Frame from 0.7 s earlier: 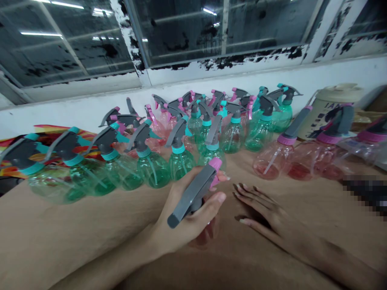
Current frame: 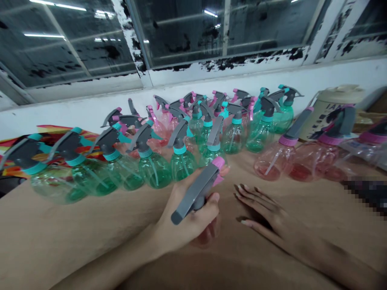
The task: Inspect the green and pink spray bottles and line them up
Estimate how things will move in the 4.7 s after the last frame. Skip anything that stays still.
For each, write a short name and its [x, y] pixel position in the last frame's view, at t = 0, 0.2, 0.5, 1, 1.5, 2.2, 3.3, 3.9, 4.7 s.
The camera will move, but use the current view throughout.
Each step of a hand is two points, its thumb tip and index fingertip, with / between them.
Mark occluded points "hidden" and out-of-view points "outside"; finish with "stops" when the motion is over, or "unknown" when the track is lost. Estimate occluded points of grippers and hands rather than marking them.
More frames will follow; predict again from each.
pink spray bottle with grey trigger: [204, 209] [205, 211] [205, 210] [203, 213] [210, 219] [256, 162] [246, 153] stops
pink spray bottle with grey trigger: [279, 151] [279, 151] [279, 151] [279, 151] [279, 151] [279, 151] [279, 151] [293, 164] [203, 241]
left hand: [215, 195]/[219, 198] [216, 198]/[222, 194] [215, 194]/[224, 177] [221, 192]/[217, 188] [237, 215]/[218, 159] [220, 213]/[222, 193] [217, 214]/[224, 200] [222, 211]/[226, 199] [213, 218]/[220, 190]
right hand: [246, 222]/[237, 194] [247, 222]/[237, 193] [246, 221]/[236, 194] [246, 220]/[237, 192] [205, 257]/[208, 203] [242, 179]/[256, 158] [292, 145]/[300, 141] [291, 167]/[301, 154] [231, 252]/[223, 209]

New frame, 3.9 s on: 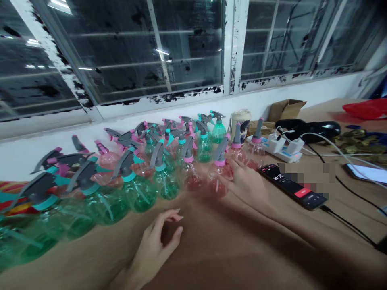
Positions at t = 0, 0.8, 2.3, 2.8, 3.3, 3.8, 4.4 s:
pink spray bottle with grey trigger: [220, 171] [143, 259] [161, 231] [156, 233] [156, 227] stops
left hand: [176, 227]/[178, 214] [151, 234]/[156, 208] [167, 219]/[175, 205] [163, 219]/[169, 214] [162, 212]/[159, 213] [164, 214]/[169, 206] [165, 210]/[167, 213]
right hand: [217, 174]/[224, 162] [176, 260]/[172, 224] [201, 236]/[190, 219] [201, 235]/[191, 218] [202, 232]/[192, 214] stops

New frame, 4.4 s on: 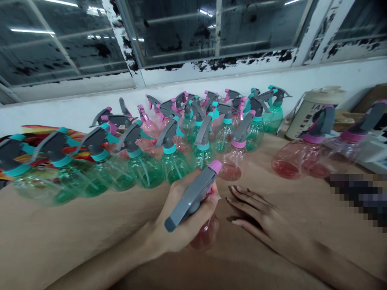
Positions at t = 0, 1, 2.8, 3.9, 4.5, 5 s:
pink spray bottle with grey trigger: [202, 213] [201, 211] [202, 209] [209, 218] [291, 189] [268, 150]
left hand: [214, 195]/[217, 200] [212, 196]/[214, 195] [215, 193]/[218, 183] [234, 213]/[226, 175] [229, 225]/[232, 198] [223, 226]/[234, 209]
right hand: [238, 223]/[228, 201] [239, 222]/[229, 201] [239, 225]/[230, 200] [190, 258]/[197, 211] [277, 208]/[285, 174] [263, 164]/[272, 149]

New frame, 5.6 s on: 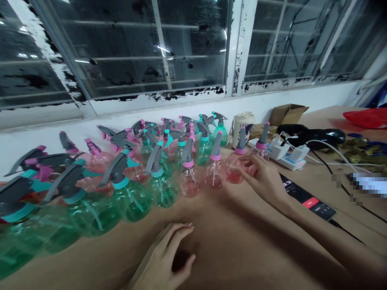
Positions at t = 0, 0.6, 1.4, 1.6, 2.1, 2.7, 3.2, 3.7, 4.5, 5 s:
pink spray bottle with grey trigger: [238, 160] [239, 161] [169, 263] [156, 260] [145, 277] [141, 274] [146, 260] [143, 263] [146, 257] [145, 259]
left hand: [184, 253]/[193, 230] [183, 250]/[192, 229] [181, 264]/[174, 211] [166, 251]/[167, 216] [156, 249]/[160, 244] [151, 240]/[158, 247] [159, 236]/[171, 211] [161, 237]/[164, 232] [163, 236]/[169, 215] [163, 236]/[160, 234]
right hand: [235, 167]/[239, 160] [239, 157]/[243, 154] [153, 286]/[173, 246] outside/[159, 249] [202, 251]/[192, 221] [203, 248]/[192, 220] [206, 248]/[194, 220] stops

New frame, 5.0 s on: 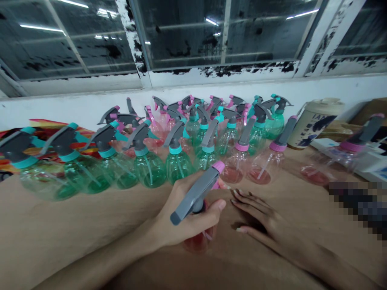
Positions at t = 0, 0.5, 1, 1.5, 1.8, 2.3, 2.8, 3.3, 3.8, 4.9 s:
pink spray bottle with grey trigger: [198, 214] [199, 218] [200, 213] [200, 213] [200, 214] [198, 216] [200, 214] [199, 215] [199, 219] [299, 227]
left hand: [219, 202]/[216, 199] [224, 200]/[215, 208] [219, 196]/[222, 182] [220, 200]/[224, 182] [217, 196]/[216, 196] [219, 194]/[218, 198] [220, 199]/[224, 181] [219, 198]/[214, 196] [223, 201]/[221, 200] [249, 273]/[248, 222]
right hand: [242, 227]/[233, 200] [242, 228]/[233, 200] [243, 227]/[234, 200] [243, 227]/[233, 199] [243, 228]/[233, 202] [243, 227]/[233, 201] [243, 228]/[233, 201] [243, 229]/[234, 201] [242, 227]/[233, 200] [290, 250]/[294, 215]

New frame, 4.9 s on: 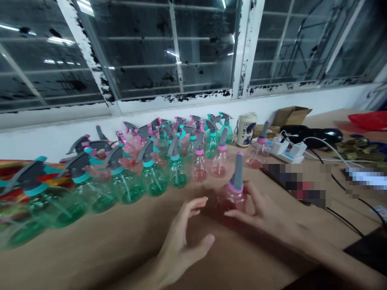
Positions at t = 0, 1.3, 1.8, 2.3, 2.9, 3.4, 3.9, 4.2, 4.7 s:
pink spray bottle with grey trigger: [233, 196] [241, 153] stops
pink spray bottle with grey trigger: [259, 149] [259, 149] [256, 146] [250, 180] [174, 226] [165, 230] [165, 228] [164, 229] hidden
right hand: [232, 213]/[234, 191] [253, 153]/[256, 150] [255, 136]/[257, 134] [243, 176]/[246, 169] [174, 219]/[174, 209] [191, 233]/[185, 206] [200, 216]/[194, 204] [202, 215]/[196, 205] [203, 213]/[196, 203]

